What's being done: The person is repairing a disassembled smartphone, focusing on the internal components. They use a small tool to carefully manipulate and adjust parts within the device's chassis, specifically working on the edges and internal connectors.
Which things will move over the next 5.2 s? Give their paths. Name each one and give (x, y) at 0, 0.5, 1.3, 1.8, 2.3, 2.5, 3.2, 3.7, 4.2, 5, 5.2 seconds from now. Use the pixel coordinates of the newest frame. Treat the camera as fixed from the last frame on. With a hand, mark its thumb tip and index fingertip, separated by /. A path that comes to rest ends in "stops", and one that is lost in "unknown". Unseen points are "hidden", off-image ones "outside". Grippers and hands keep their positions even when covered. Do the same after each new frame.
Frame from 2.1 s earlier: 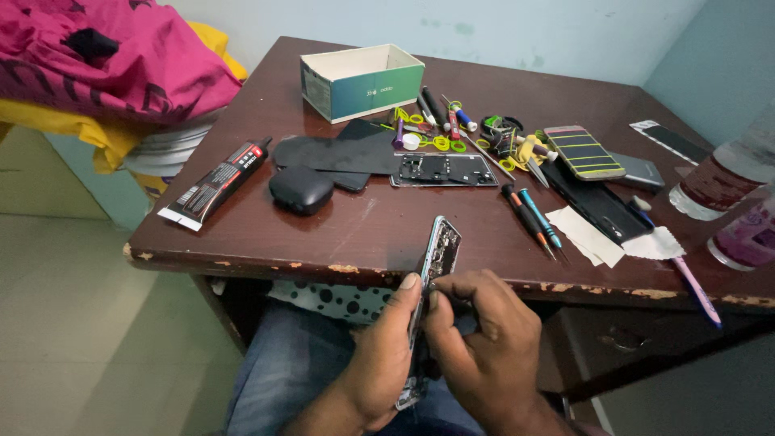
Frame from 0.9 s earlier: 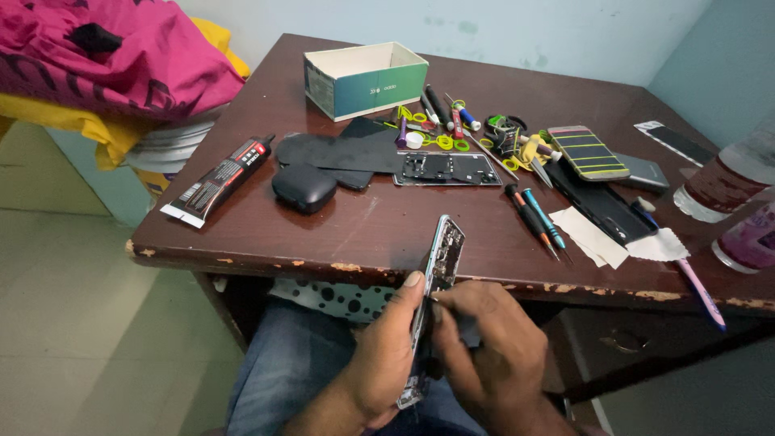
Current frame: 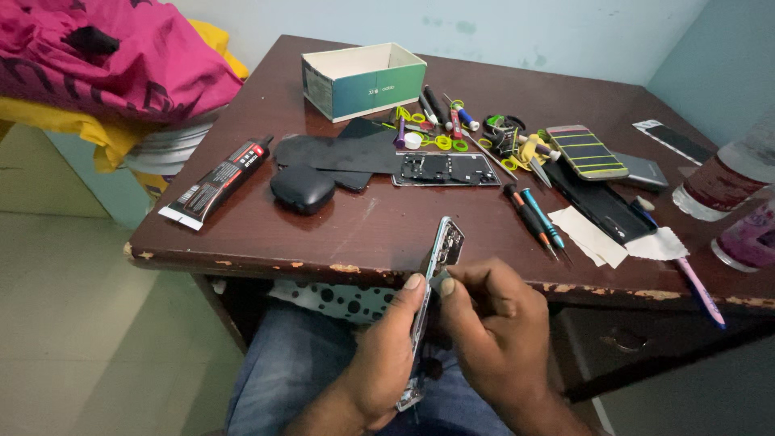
opened smartphone chassis: (427, 310) (428, 311) (425, 308) (427, 310) (426, 310) (425, 308) (425, 308) (425, 310) (426, 312) (445, 340) (444, 343)
small flat metal pry blade: (440, 281) (444, 276) (441, 275) (443, 277) (441, 279) (439, 280) (439, 279) (440, 277) (444, 294) (486, 292) (467, 303)
left hand: (413, 279)/(457, 280) (412, 281)/(460, 277) (411, 279)/(458, 285) (412, 282)/(456, 290) (411, 280)/(457, 283) (412, 279)/(458, 284) (411, 278)/(459, 286) (412, 280)/(460, 289) (410, 278)/(456, 294) (450, 302)/(428, 244) (461, 310)/(462, 302)
right hand: (448, 281)/(448, 278) (450, 278)/(449, 274) (450, 281)/(448, 278) (451, 281)/(452, 284) (445, 282)/(453, 292) (444, 283)/(452, 291) (447, 282)/(453, 289) (445, 281)/(449, 287) (449, 294)/(452, 295) (491, 303)/(487, 296) (477, 314)/(474, 305)

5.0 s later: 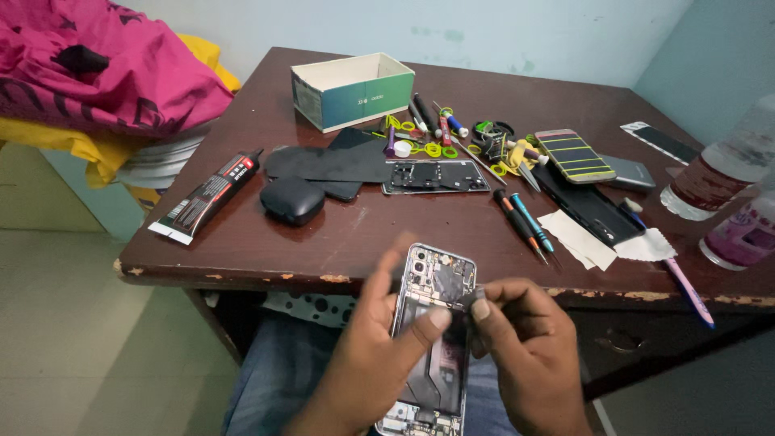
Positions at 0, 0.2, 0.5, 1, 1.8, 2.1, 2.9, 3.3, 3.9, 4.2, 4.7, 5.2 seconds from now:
opened smartphone chassis: (432, 348) (432, 351) (432, 343) (422, 251) (416, 230) (410, 231) stops
small flat metal pry blade: (473, 298) (455, 310) (482, 310) (457, 271) (448, 205) (431, 201) (428, 204) stops
left hand: (436, 310)/(414, 251) (448, 317)/(449, 309) (401, 280)/(419, 300) (369, 181)/(463, 209) (421, 153)/(465, 193) (425, 156)/(464, 178) stops
right hand: (479, 308)/(475, 301) (464, 320)/(462, 311) (490, 317)/(485, 314) (467, 277)/(460, 278) (459, 209)/(451, 207) (447, 208)/(436, 205) (437, 206)/(432, 204) stops

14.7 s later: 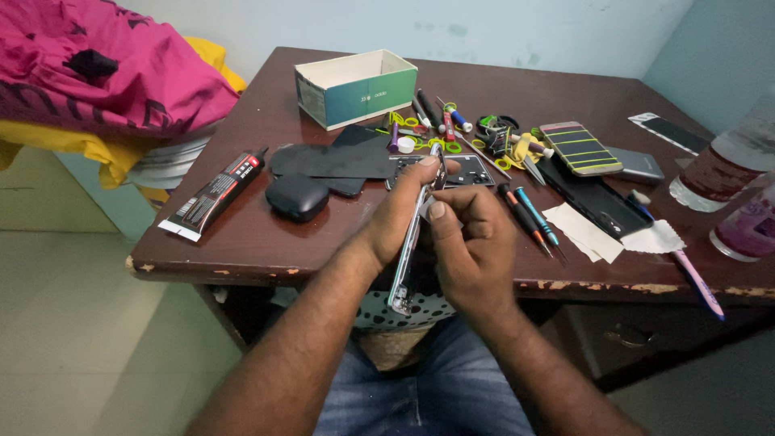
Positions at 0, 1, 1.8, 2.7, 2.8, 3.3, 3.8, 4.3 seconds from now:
right hand: (438, 209)/(435, 201) (437, 209)/(434, 202) (438, 207)/(434, 201) (433, 210)/(428, 204) (433, 213)/(430, 205) (431, 225)/(429, 215) (429, 207)/(433, 199) (438, 211)/(438, 201)

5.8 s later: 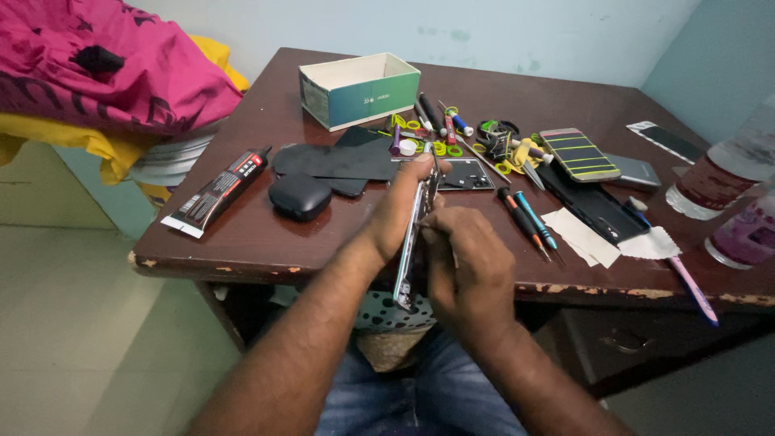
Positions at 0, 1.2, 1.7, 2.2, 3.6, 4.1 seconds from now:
right hand: (429, 231)/(431, 222) (429, 223)/(433, 212) (431, 221)/(434, 207) (428, 234)/(428, 220) (433, 231)/(435, 220) (434, 222)/(437, 210)

